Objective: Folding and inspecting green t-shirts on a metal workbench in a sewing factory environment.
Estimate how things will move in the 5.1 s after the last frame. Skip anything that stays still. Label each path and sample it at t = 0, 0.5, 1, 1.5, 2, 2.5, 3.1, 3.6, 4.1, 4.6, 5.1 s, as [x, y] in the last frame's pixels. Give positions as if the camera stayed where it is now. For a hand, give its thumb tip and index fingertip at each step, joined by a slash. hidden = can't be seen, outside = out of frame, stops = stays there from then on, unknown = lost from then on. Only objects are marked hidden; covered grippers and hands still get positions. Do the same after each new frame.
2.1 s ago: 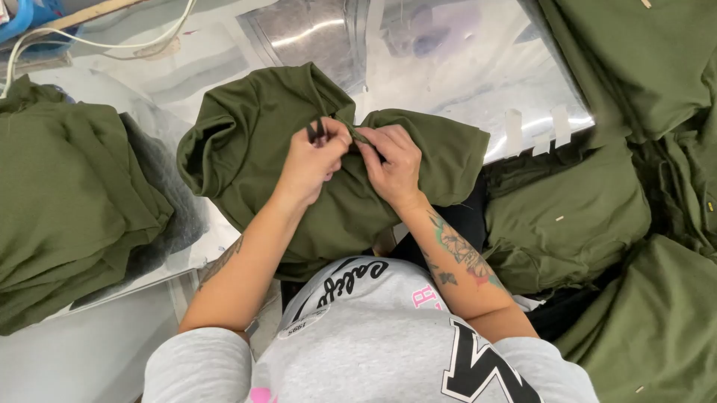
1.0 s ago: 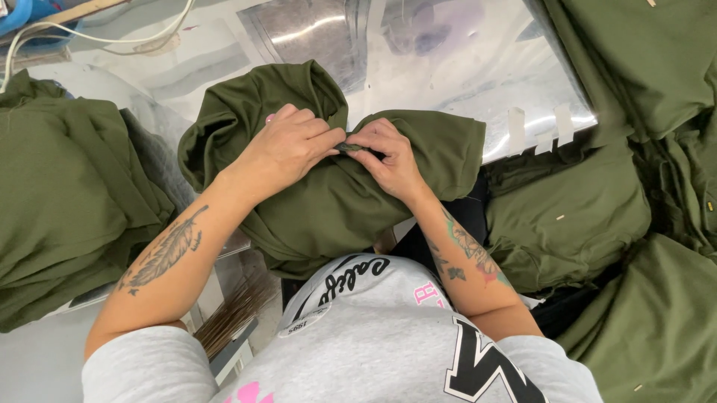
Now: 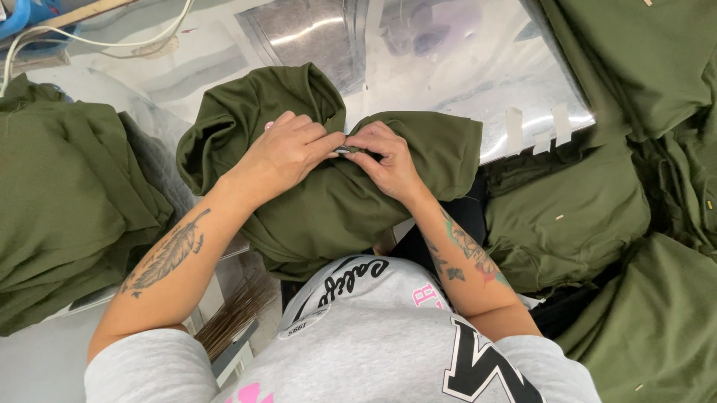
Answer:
green t-shirt: [327, 179] [331, 189] [330, 188] [337, 190] [347, 197] [349, 194] [336, 190] [329, 186] stops
thread snips with pink handle: [337, 150] [330, 168] [310, 149] [325, 153] [342, 163] [333, 156] [331, 158] [335, 155] [341, 156] [345, 156] [348, 158]
left hand: [335, 149]/[342, 138] [343, 155]/[349, 148] [340, 149]/[329, 125] [351, 152]/[344, 127] [351, 152]/[351, 145] [348, 149]/[348, 141] [345, 154]/[350, 150] [325, 158]/[342, 137] [333, 155]/[342, 149] [336, 158]/[344, 155] [335, 154]/[346, 150]
right hand: [347, 151]/[342, 142] [344, 155]/[348, 142] [357, 152]/[363, 122] [369, 141]/[380, 119] [355, 154]/[358, 137] [355, 146]/[363, 137] [356, 157]/[355, 147] [357, 162]/[354, 151] stops

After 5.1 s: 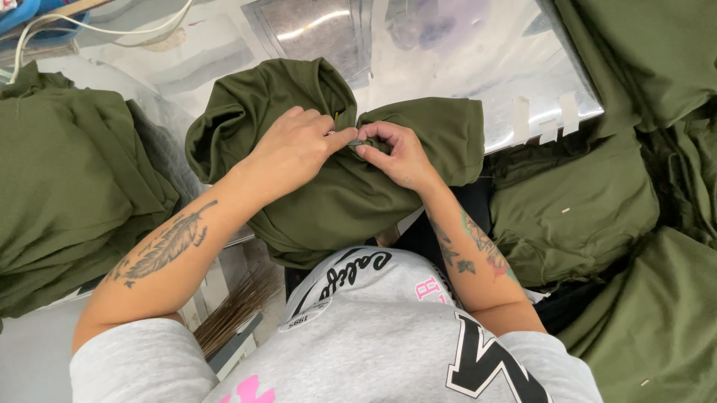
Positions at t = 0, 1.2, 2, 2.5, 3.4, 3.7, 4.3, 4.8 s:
thread snips with pink handle: [352, 144] [351, 144] [354, 159] [326, 128] [354, 146] [347, 137] [343, 130] [349, 135]
left hand: [339, 141]/[350, 136] [337, 139]/[353, 133] [348, 140]/[354, 139] [339, 122]/[339, 119] [348, 131]/[348, 129] [345, 133]/[344, 130] [337, 130]/[344, 114] [344, 135]/[352, 123]
right hand: [358, 151]/[357, 141] [358, 151]/[356, 140] [354, 149]/[360, 131] [363, 140]/[357, 125] [362, 139]/[363, 127] [365, 135]/[366, 123] stops

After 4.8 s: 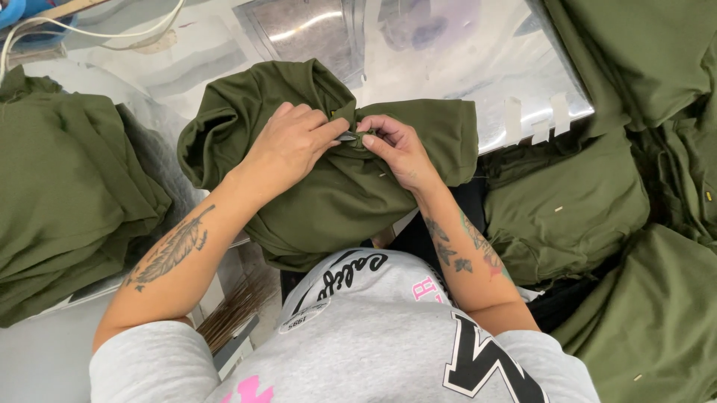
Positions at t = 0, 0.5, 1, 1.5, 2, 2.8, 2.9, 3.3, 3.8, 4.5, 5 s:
green t-shirt: [330, 174] [331, 173] [336, 178] [348, 181] [354, 181] [348, 178] [352, 178] [358, 183] [355, 184] [343, 175] [339, 171]
thread snips with pink handle: [342, 138] [335, 121] [323, 135] [336, 140] [347, 141] [335, 133] [341, 134] [358, 131] [349, 140] [352, 129] [326, 121]
left hand: [337, 137]/[345, 125] [338, 129]/[342, 110] [346, 134]/[343, 109] [353, 132]/[357, 127] [360, 129]/[363, 125] [350, 125]/[355, 120] [355, 126]/[356, 119] [362, 128]/[358, 124] [367, 138]/[366, 133] [354, 137]/[349, 122] [345, 126]/[335, 102]
right hand: [359, 137]/[356, 127] [358, 138]/[356, 128] [363, 141]/[365, 127] [361, 133]/[366, 122] [369, 131]/[371, 124] [366, 125]/[368, 118] [366, 125]/[369, 117] [367, 127]/[370, 120] [367, 125]/[363, 118] [364, 130]/[363, 123] [359, 131]/[360, 124]

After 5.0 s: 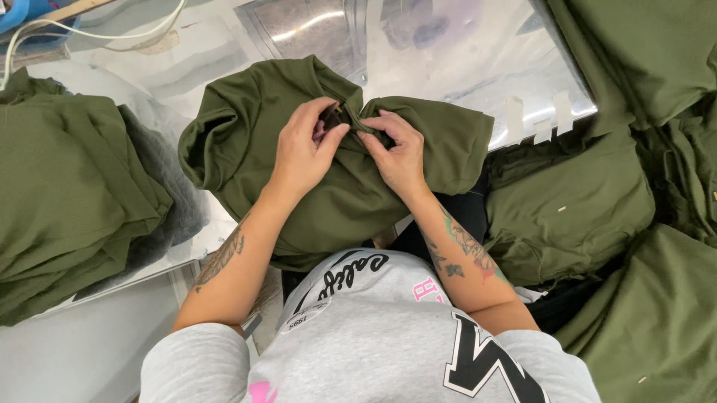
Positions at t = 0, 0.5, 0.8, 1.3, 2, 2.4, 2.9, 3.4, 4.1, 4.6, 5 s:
green t-shirt: [339, 171] [333, 167] [343, 176] [348, 177] [353, 181] [349, 178] [356, 183] [349, 180] stops
thread snips with pink handle: [326, 121] [332, 124] [336, 126] [341, 128] [360, 130] [342, 130] [365, 135] [356, 126] [366, 129] [366, 129] [345, 127]
left hand: [345, 126]/[335, 102] [301, 89]/[322, 107] [363, 128]/[356, 100] [361, 123]/[364, 118] [361, 126]/[360, 123] [358, 122]/[358, 118] [375, 123]/[361, 125] [362, 136]/[360, 115] [367, 133]/[360, 127] [365, 136]/[359, 131] [360, 131]/[354, 111]
right hand: [360, 131]/[361, 124] [365, 131]/[361, 116] [379, 122]/[389, 99] [380, 123]/[390, 103] [379, 124]/[391, 103] [384, 121]/[396, 107] [379, 123]/[392, 105] [383, 120]/[395, 104] [383, 123]/[392, 108] stops

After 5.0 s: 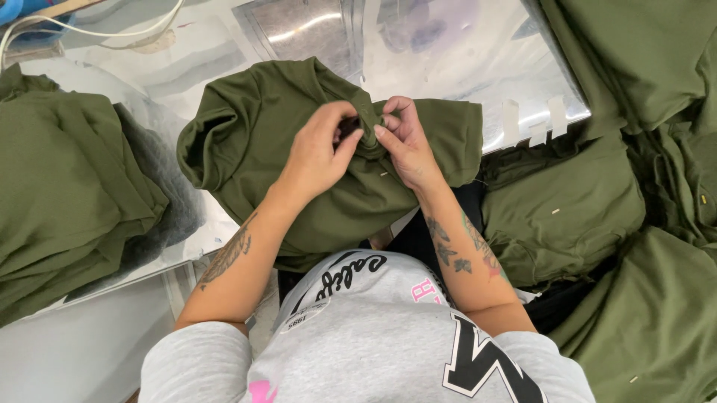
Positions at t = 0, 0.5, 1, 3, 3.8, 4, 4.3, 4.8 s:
green t-shirt: [345, 179] [337, 183] [340, 176] [440, 116] [342, 93] [344, 98] stops
thread snips with pink handle: [346, 128] [308, 135] [332, 119] hidden [343, 135] [358, 157] [360, 139] [365, 154]
left hand: [361, 132]/[355, 112] [337, 120]/[344, 156] [355, 110]/[354, 111] unknown
right hand: [378, 127]/[388, 110] [366, 137]/[384, 102] [366, 142]/[384, 91] outside [395, 125]/[379, 124] [395, 127]/[380, 130] stops

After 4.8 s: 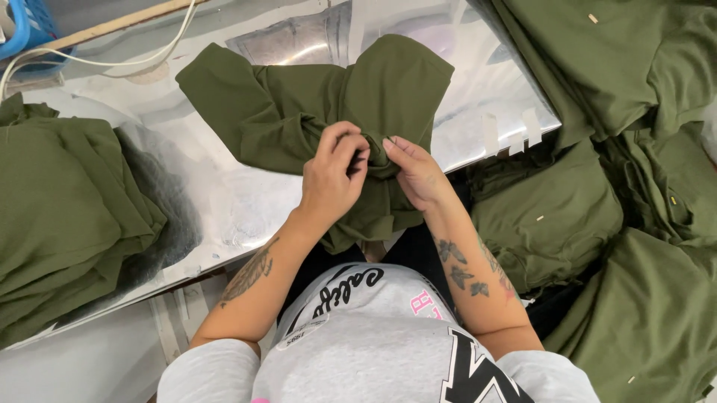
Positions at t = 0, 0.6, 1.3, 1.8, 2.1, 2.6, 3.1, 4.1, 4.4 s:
thread snips with pink handle: [354, 165] [364, 169] [365, 170] [339, 155] [345, 148] [347, 159] [360, 168] [325, 150] [305, 155]
left hand: [362, 151]/[362, 148] [366, 157]/[367, 157] [368, 157]/[372, 155] [365, 151]/[367, 153] [370, 147]/[361, 113] [361, 146]/[361, 144] [363, 153]/[365, 154] [355, 137]/[355, 144] [340, 142]/[346, 170]

